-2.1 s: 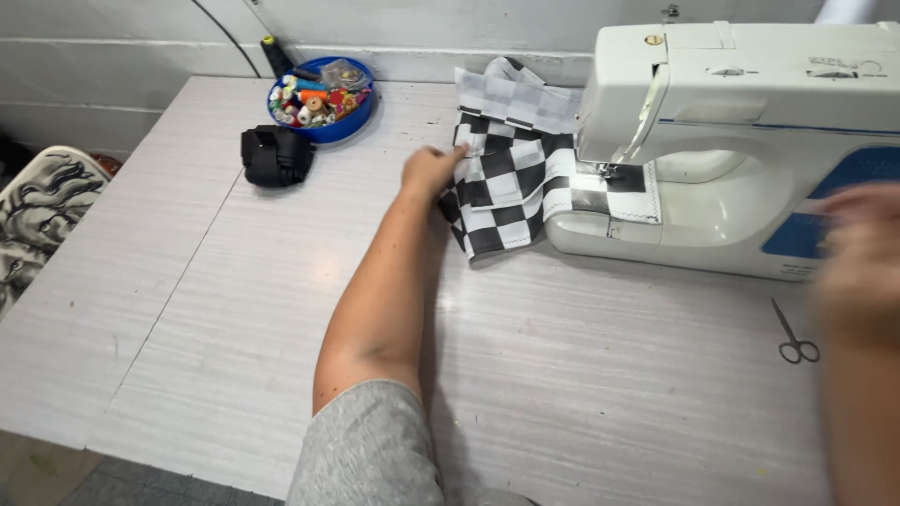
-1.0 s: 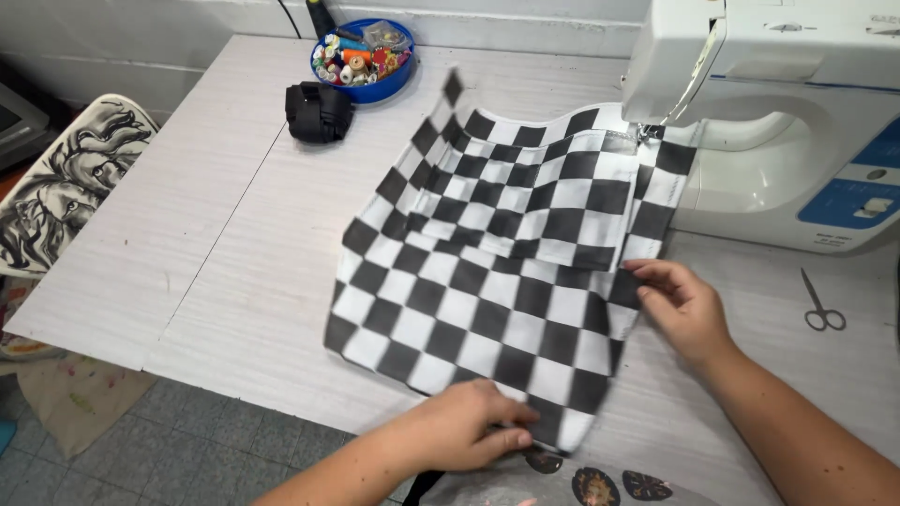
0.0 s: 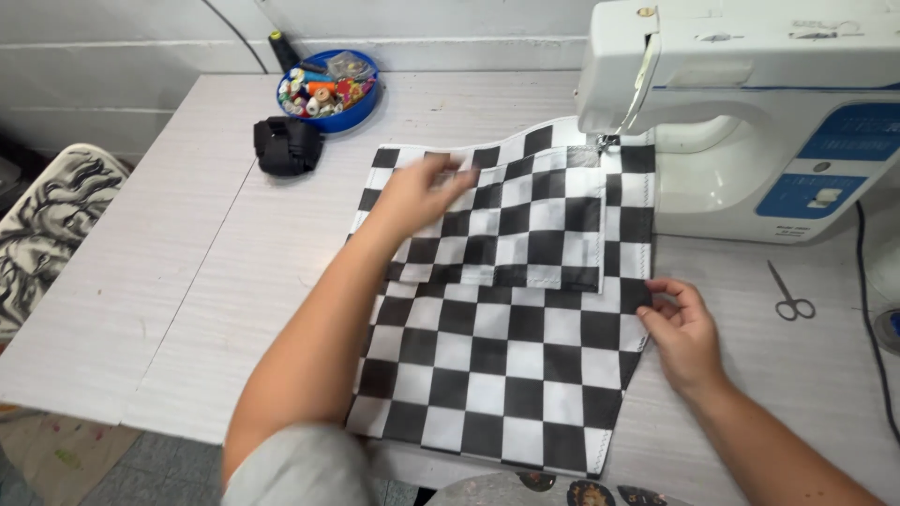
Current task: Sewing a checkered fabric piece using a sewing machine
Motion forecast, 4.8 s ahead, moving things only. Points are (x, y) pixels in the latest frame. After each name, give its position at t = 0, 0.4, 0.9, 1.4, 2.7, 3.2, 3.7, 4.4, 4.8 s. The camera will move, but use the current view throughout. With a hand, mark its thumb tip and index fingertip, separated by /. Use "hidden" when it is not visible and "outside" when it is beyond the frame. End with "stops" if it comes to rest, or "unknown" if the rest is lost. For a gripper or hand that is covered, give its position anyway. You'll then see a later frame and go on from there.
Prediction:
black and white checkered fabric: (506, 295) (525, 291) (525, 290) (500, 289) (487, 283) stops
left hand: (478, 178)/(461, 170) outside/(606, 66) (570, 14)/(623, 51) (484, 155)/(458, 146) (336, 241)/(325, 235) (590, 314)/(590, 300) (583, 339)/(589, 310) (594, 350)/(591, 320) (593, 350)/(591, 318)
right hand: (639, 311)/(650, 282) (638, 315)/(636, 297) (636, 313)/(629, 291) (633, 312)/(639, 283) (625, 272)/(624, 265) (610, 280)/(610, 268) (617, 291)/(614, 267) (619, 305)/(613, 272) (619, 304)/(614, 272)

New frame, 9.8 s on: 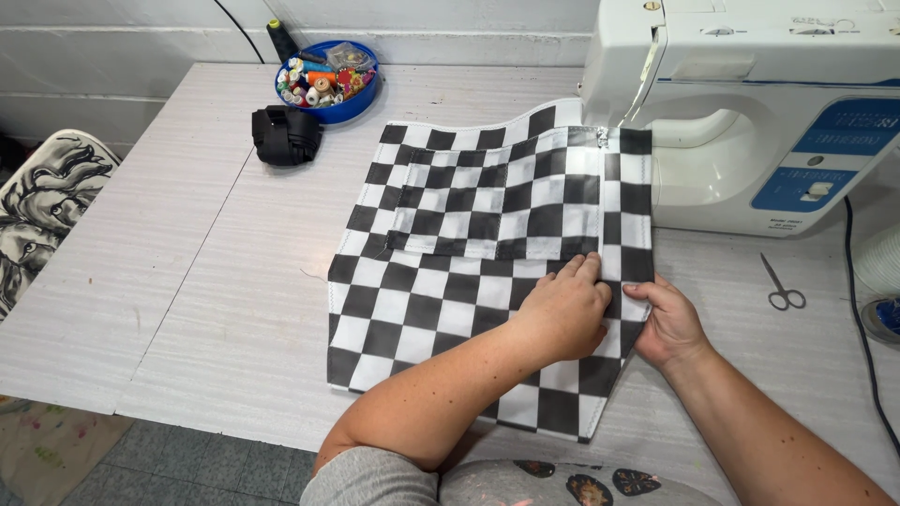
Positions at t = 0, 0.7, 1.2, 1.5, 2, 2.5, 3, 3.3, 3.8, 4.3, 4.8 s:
black and white checkered fabric: (496, 259) (499, 250) (500, 244) (500, 242) (499, 241) (499, 241) (501, 241) (500, 238) stops
left hand: (600, 330)/(600, 295) (598, 321)/(600, 288) (594, 313)/(598, 281) (594, 310)/(597, 281) (592, 308)/(596, 282) (593, 308)/(596, 281) (597, 303)/(596, 279) (596, 300)/(597, 276) (599, 297)/(600, 268) (599, 290)/(599, 264) (583, 210)/(584, 186)
right hand: (625, 287)/(620, 259) (623, 282)/(619, 254) (622, 279)/(618, 251) (621, 277)/(617, 251) (620, 277)/(615, 250) (620, 279)/(616, 252) (622, 273)/(618, 249) (621, 270)/(617, 245) (621, 269)/(617, 244) (639, 249)/(620, 239) (639, 204)/(642, 208)

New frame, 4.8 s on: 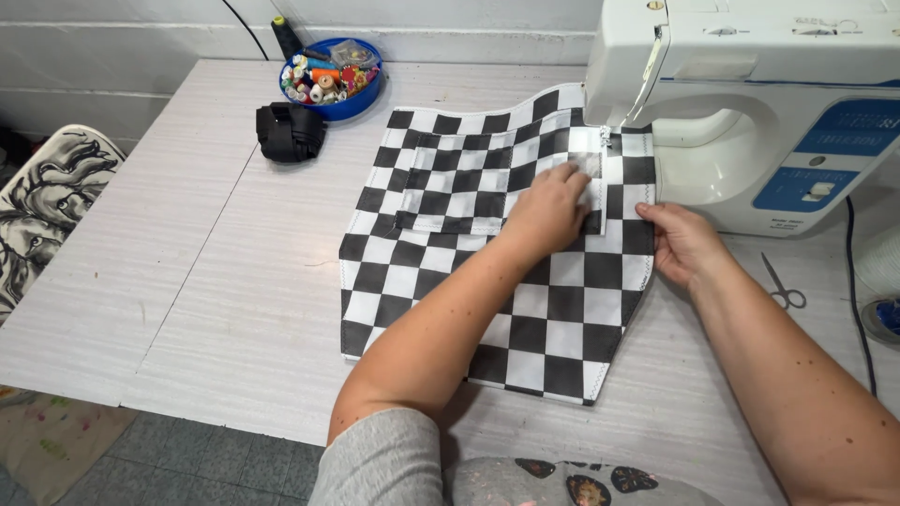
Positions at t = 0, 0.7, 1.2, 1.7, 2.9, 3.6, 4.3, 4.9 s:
left hand: (585, 213)/(587, 189) (580, 208)/(588, 181) (592, 204)/(591, 182) (590, 207)/(588, 183) (590, 222)/(589, 182) (581, 216)/(588, 179) (582, 214)/(590, 167) (582, 212)/(590, 168)
right hand: (640, 206)/(644, 211) (627, 227)/(627, 235) (594, 317)/(574, 315) (561, 373)/(544, 368) (653, 279)/(645, 249) (627, 213)/(626, 172) stops

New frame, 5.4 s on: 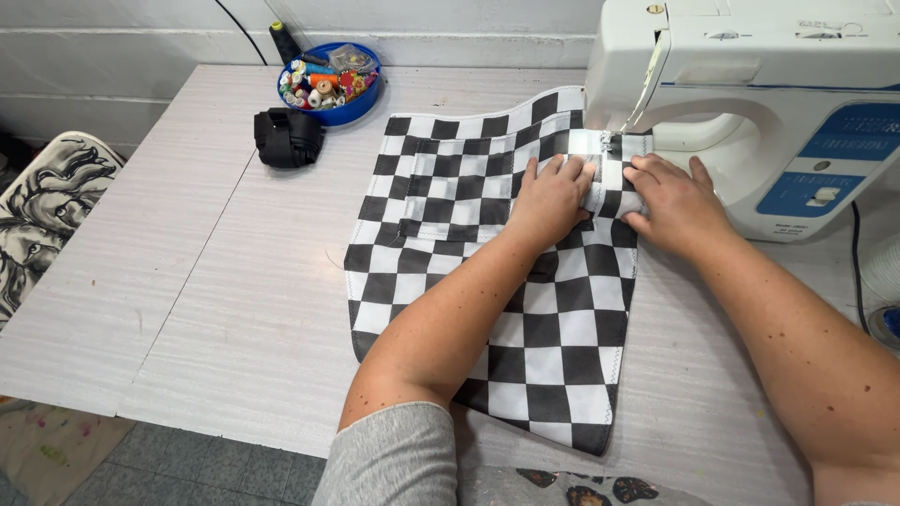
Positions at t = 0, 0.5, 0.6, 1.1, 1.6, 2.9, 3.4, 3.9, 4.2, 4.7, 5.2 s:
black and white checkered fabric: (496, 245) (496, 243) (496, 242) (497, 240) (497, 238) (498, 230) (499, 225) (500, 222) (501, 219) stops
left hand: (583, 216)/(589, 171) (585, 214)/(591, 166) (585, 214)/(591, 166) (588, 211)/(590, 165) (589, 207)/(590, 162) (587, 197)/(583, 179) (585, 193)/(582, 179) (586, 196)/(583, 181) (586, 192)/(592, 183) stops
right hand: (630, 217)/(627, 171) (629, 218)/(625, 168) (629, 219)/(626, 167) (630, 218)/(626, 164) (630, 218)/(629, 161) (630, 212)/(628, 169) (630, 209)/(633, 170) (632, 205)/(632, 171) (632, 205)/(635, 173) (633, 198)/(636, 173) (635, 196)/(633, 173)

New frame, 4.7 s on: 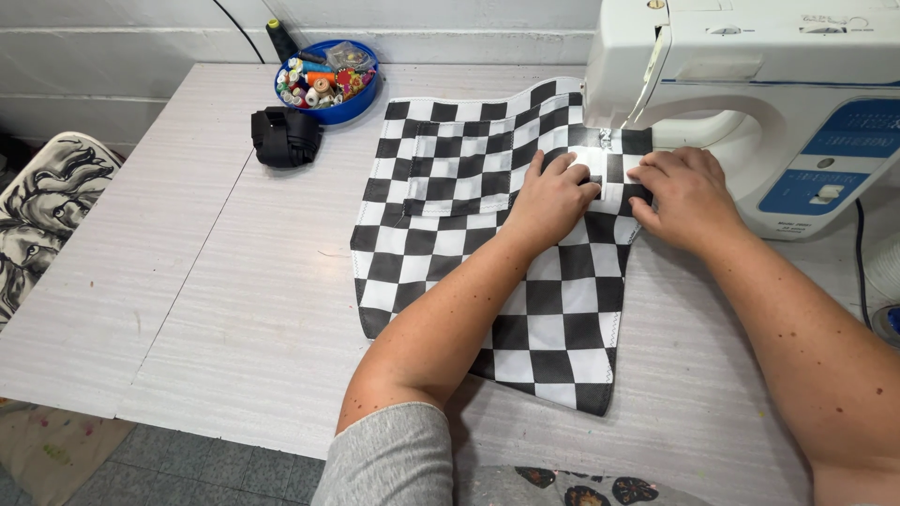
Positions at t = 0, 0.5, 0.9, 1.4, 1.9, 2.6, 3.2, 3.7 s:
black and white checkered fabric: (501, 219) (501, 216) (500, 212) (500, 211) (501, 208) (503, 206) stops
left hand: (585, 198)/(592, 192) (585, 193)/(593, 188) (585, 189)/(592, 184) (587, 183)/(589, 184) (586, 175)/(587, 182) (586, 169)/(586, 179) (589, 164)/(589, 172) (589, 160)/(587, 167)
right hand: (633, 200)/(636, 174) (635, 197)/(634, 173) (635, 191)/(632, 170) (635, 187)/(631, 166) (636, 187)/(652, 171) (640, 180)/(647, 170) (641, 174)/(645, 168) (640, 172)/(643, 167)

